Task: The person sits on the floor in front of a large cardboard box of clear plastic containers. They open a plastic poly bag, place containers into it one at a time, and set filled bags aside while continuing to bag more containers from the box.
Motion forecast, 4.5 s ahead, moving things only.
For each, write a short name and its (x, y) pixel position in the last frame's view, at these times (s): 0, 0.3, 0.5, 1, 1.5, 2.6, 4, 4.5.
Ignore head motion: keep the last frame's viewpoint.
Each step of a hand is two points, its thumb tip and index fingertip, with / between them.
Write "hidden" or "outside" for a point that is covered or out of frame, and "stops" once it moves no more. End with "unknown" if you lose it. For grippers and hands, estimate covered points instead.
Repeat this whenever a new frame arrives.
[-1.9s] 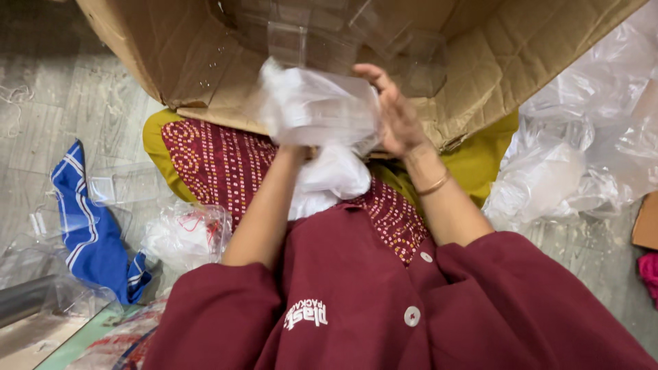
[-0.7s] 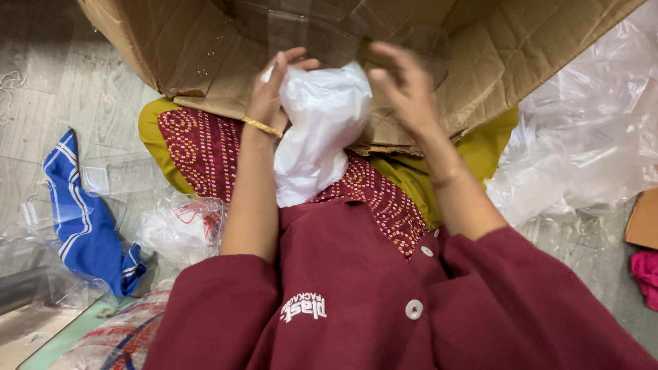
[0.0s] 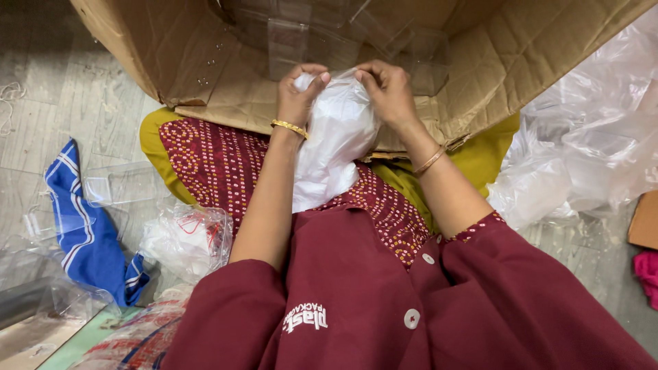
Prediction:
bundle of white poly bags: (329, 142) (331, 142) (327, 139) (329, 146) (299, 134) (307, 183) (351, 165) (352, 169)
clear poly bag: hidden (344, 101) (342, 98) (344, 104) (330, 48) (333, 111) hidden hidden
clear plastic container: (288, 46) (288, 46) (288, 46) (288, 46) hidden (336, 119) hidden hidden
left hand: (328, 76)/(323, 73) (331, 82)/(332, 71) (322, 76)/(324, 64) (330, 75)/(336, 73) (284, 40)/(273, 32) (298, 124)/(300, 126) (352, 111)/(357, 100) (357, 115)/(360, 106)
right hand: (358, 72)/(356, 69) (364, 62)/(358, 58) (366, 59)/(361, 55) (352, 59)/(348, 59) (339, 22)/(339, 17) (340, 109)/(334, 102) (522, 130)/(541, 118) (379, 120)/(376, 114)

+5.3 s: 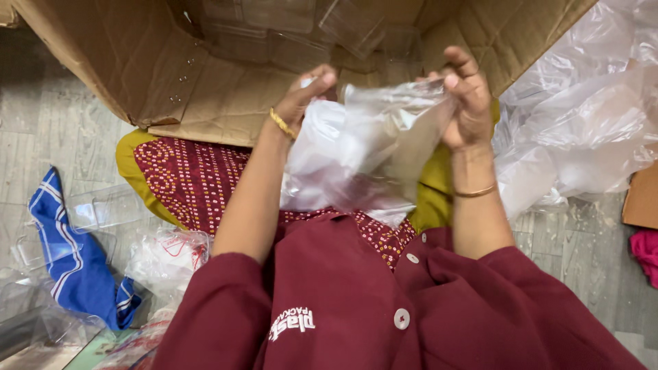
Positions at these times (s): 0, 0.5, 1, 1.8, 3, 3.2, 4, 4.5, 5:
bundle of white poly bags: (324, 154) (343, 159) (341, 155) (329, 153) (308, 190) (332, 194) (338, 149) stops
clear poly bag: (391, 139) (390, 124) (387, 118) (388, 94) (313, 126) (267, 136) hidden hidden hidden
clear plastic container: (401, 56) (401, 56) (401, 56) (396, 70) (318, 128) (271, 136) hidden hidden hidden
left hand: (330, 78)/(330, 85) (386, 87)/(404, 80) (376, 76)/(380, 82) (370, 72)/(369, 72) (314, 127)/(319, 121) (315, 117)/(320, 108) (314, 81)/(338, 91) (337, 92)/(335, 88) (344, 84)/(342, 93)
right hand: (448, 82)/(443, 66) (410, 79)/(411, 66) (411, 79)/(408, 83) (420, 63)/(419, 59) (352, 106)/(342, 93) (319, 170)/(318, 92) (552, 76)/(589, 64) (362, 93)/(361, 90) (369, 79)/(365, 78)

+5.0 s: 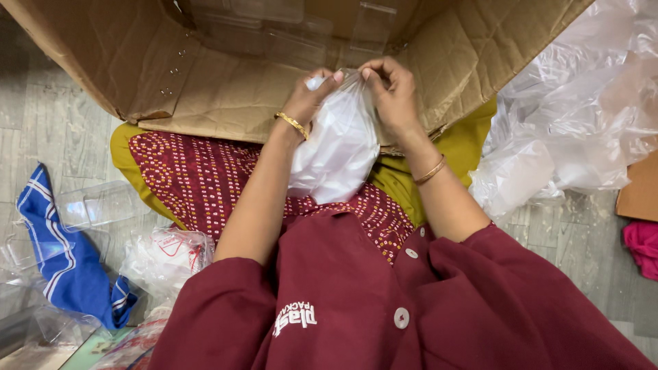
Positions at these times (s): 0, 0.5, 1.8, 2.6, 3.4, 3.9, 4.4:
bundle of white poly bags: (334, 144) (322, 141) (300, 175) (305, 177) (353, 190) (388, 221) (429, 199)
clear poly bag: (347, 103) (365, 89) (325, 137) (380, 148) hidden hidden hidden
clear plastic container: (371, 33) (371, 33) (330, 165) (387, 157) hidden hidden hidden
pile of bagged containers: (571, 118) (571, 118) (571, 118) (571, 118) (571, 118) (536, 121) (564, 89)
left hand: (341, 76)/(338, 86) (336, 48)/(325, 58) (290, 108)/(292, 84) (306, 108)/(308, 103) (425, 159)/(431, 150) (447, 177)/(439, 131) (465, 134)/(457, 90)
right hand: (366, 71)/(362, 70) (413, 38)/(407, 36) (342, 94)/(334, 81) (359, 121)/(352, 113) (615, 156)/outside (451, 178)/(505, 201) (507, 117)/(556, 138)

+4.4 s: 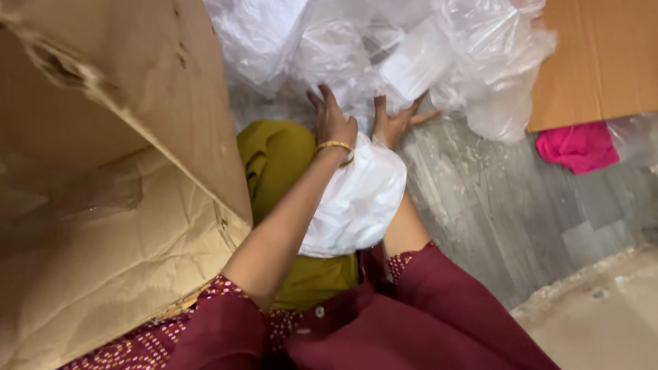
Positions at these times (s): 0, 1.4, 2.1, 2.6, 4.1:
bundle of white poly bags: (355, 200) (144, 279) (179, 256) (198, 251) (115, 223)
large cardboard box: (103, 170) (142, 140) (123, 154) stops
pile of bagged containers: (396, 51) (456, 45) stops
clear plastic container: (98, 193) (98, 193) (152, 153) (178, 135) (192, 124)
clear plastic container: (21, 224) (21, 224) (102, 193) (126, 187) (153, 154)
left hand: (353, 116)/(317, 79) (38, 265)/outside (108, 189)/(96, 179) (125, 173)/(119, 171) (48, 117)/(26, 75)
right hand: (377, 84)/(436, 76) outside (192, 146)/(155, 86) (206, 134)/(186, 71) (190, 145)/(171, 100)

